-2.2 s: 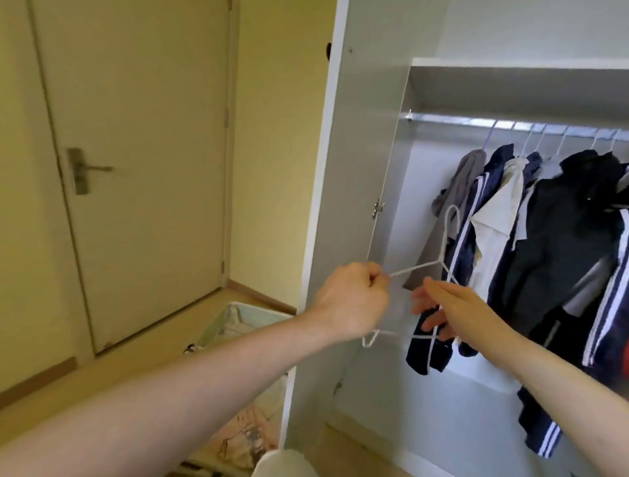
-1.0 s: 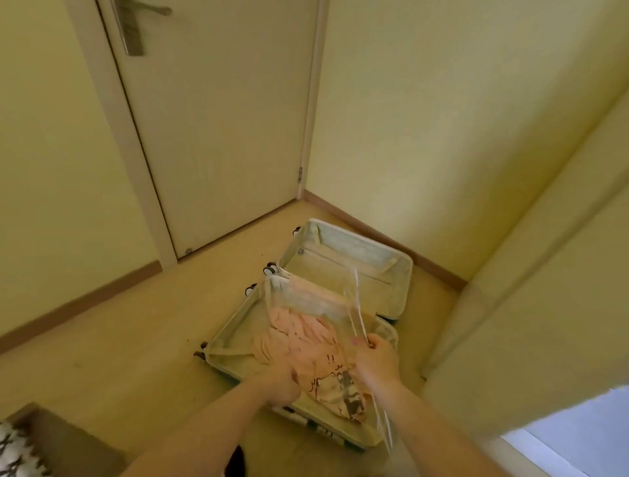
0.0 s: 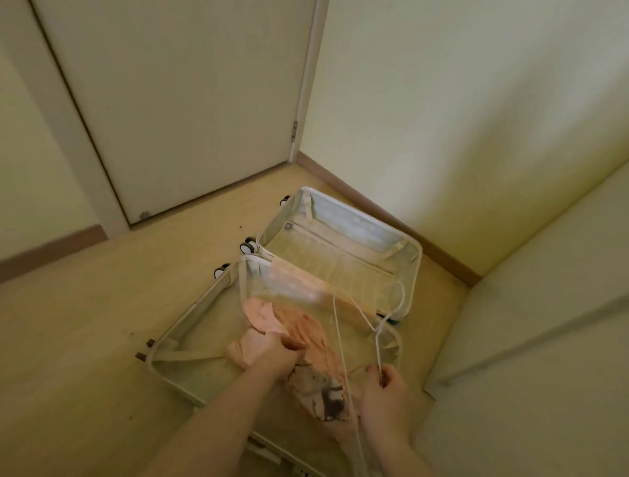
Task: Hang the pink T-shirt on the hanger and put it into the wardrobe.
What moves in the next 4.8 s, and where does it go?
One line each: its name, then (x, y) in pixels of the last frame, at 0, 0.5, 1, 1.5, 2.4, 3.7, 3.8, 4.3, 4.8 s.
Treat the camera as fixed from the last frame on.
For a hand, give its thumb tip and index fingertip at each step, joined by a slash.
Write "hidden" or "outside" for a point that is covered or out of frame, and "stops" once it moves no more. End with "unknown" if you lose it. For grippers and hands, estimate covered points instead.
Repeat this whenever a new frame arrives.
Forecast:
white clothes hanger: (362, 359) outside hidden hidden hidden hidden hidden hidden hidden
pink T-shirt: (300, 359) outside hidden hidden outside hidden hidden outside hidden
right hand: (374, 367)/(364, 379) outside unknown

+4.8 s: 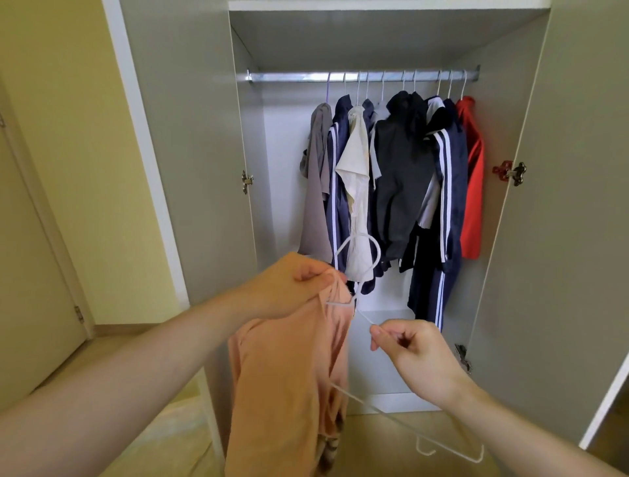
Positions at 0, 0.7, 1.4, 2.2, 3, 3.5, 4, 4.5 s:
white clothes hanger: (356, 332) (353, 251) (340, 245) (361, 216) (385, 76) (323, 37) (303, 65) (307, 80)
pink T-shirt: (287, 379) (280, 353) (321, 351) (402, 329) (405, 175) (338, 149) (302, 154) (307, 158)
left hand: (332, 276)/(341, 291) (317, 229)/(288, 251) (310, 244)/(268, 258) (342, 229)/(303, 249) (361, 138)/(356, 149) (346, 132)/(346, 146) (288, 117)/(292, 122) (307, 95)/(295, 110)
right hand: (373, 327)/(380, 357) (373, 371)/(361, 356) (444, 333)/(432, 319) (412, 266)/(389, 235) (453, 176)/(464, 191) (340, 145)/(325, 136) (368, 135)/(362, 147) (385, 146)/(380, 155)

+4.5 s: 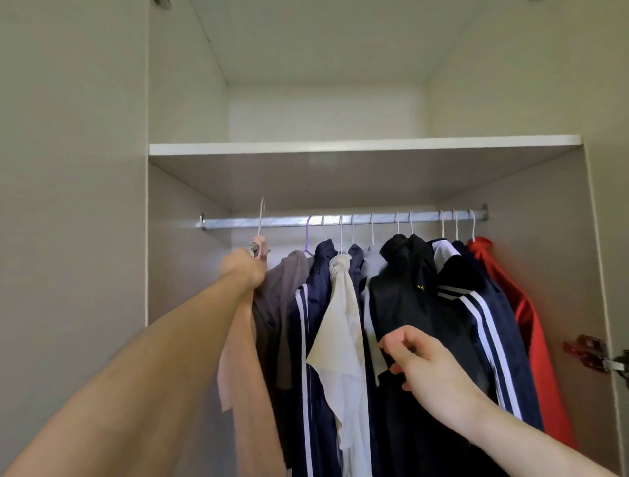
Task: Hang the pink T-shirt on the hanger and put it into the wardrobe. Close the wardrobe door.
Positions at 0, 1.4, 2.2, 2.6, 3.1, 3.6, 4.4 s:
white clothes hanger: (259, 234) (181, 237) (181, 237) (181, 237) hidden hidden hidden
pink T-shirt: (248, 369) outside outside outside hidden hidden hidden
white wardrobe door: (69, 256) (69, 256) outside (96, 339) (233, 305) (252, 301) (267, 305)
white wardrobe door: (611, 246) (611, 246) (611, 246) outside outside (628, 293) (530, 306)
left hand: (266, 248)/(251, 266) (257, 342)/(260, 292) unknown
right hand: (391, 342)/(385, 359) (440, 464)/(435, 473) unknown

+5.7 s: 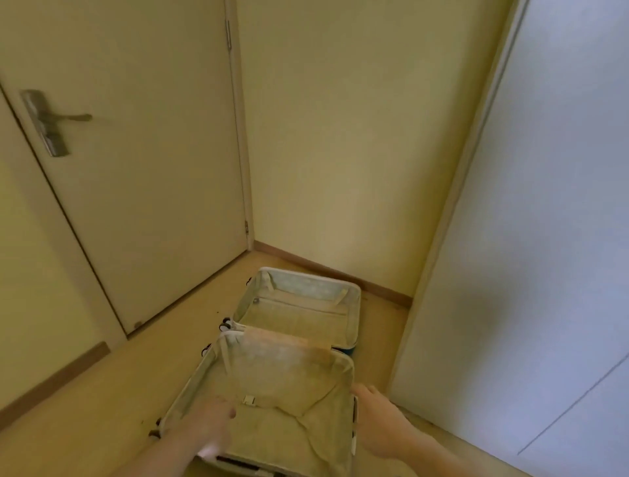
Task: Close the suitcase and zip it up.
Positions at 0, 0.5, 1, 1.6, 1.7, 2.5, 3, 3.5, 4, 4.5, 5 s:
blue suitcase: (285, 364) (281, 357) (283, 357) (283, 407) (288, 427) (308, 399) (297, 415) (294, 416) (301, 415) (288, 421) (308, 422)
left hand: (224, 428)/(237, 409) (220, 445)/(233, 427) (220, 444)/(224, 447) (240, 416)/(235, 408) (241, 411)/(239, 399) (296, 338)/(284, 352) (279, 367)/(276, 349) (289, 366)/(296, 335) (279, 354)/(282, 357) (258, 384)/(260, 382) (276, 388)/(280, 380)
right hand: (356, 422)/(345, 389) (320, 458)/(317, 447) (328, 467)/(327, 469) (363, 433)/(369, 445) (369, 436)/(373, 447) (379, 368)/(383, 387) (367, 401)/(367, 416) (369, 403)/(370, 422) (370, 395)/(371, 413) (372, 406)/(374, 425) (388, 409)/(395, 430)

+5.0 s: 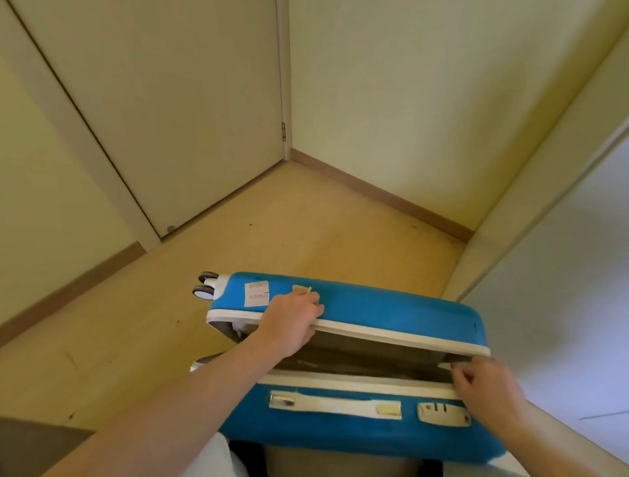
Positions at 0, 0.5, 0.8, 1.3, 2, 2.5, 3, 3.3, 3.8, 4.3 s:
blue suitcase: (349, 364) (349, 391) (338, 385) (354, 379) (322, 350) (300, 346) (308, 312) (346, 344) (414, 390) (418, 397)
left hand: (314, 324)/(319, 315) (318, 374)/(321, 352) (306, 451)/(303, 405) (333, 399)/(328, 374) (206, 342)/(202, 337) (203, 381)/(204, 360) (279, 314)/(285, 277) (449, 421)/(458, 354) (306, 272)/(312, 268) (302, 298)/(286, 318)
right hand: (453, 366)/(461, 393) (359, 319)/(364, 303) (358, 309)/(358, 306) (360, 324)/(370, 319) (290, 325)/(310, 282) (228, 319)/(267, 277) (323, 207)/(334, 223) (470, 262)/(446, 277) (597, 363)/(573, 366) (592, 364)/(578, 369)

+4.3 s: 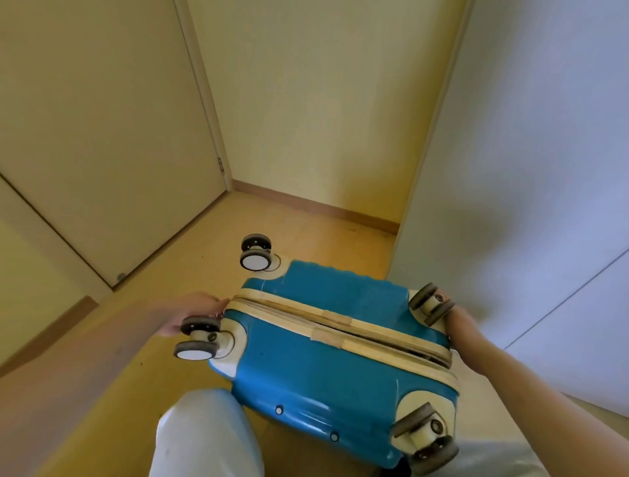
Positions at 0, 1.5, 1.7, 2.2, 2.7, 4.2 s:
blue suitcase: (329, 354) (315, 370) (299, 368) (269, 361) (242, 365) (202, 354)
left hand: (232, 302)/(224, 321) (363, 320)/(352, 338) (320, 306)/(309, 326) (265, 289)/(256, 299) (226, 329)/(222, 331) (247, 330)/(244, 353)
right hand: (439, 300)/(429, 304) (397, 288)/(381, 287) (368, 351)/(367, 301) (282, 370)/(302, 289) (189, 384)/(229, 297) (327, 405)/(327, 372)

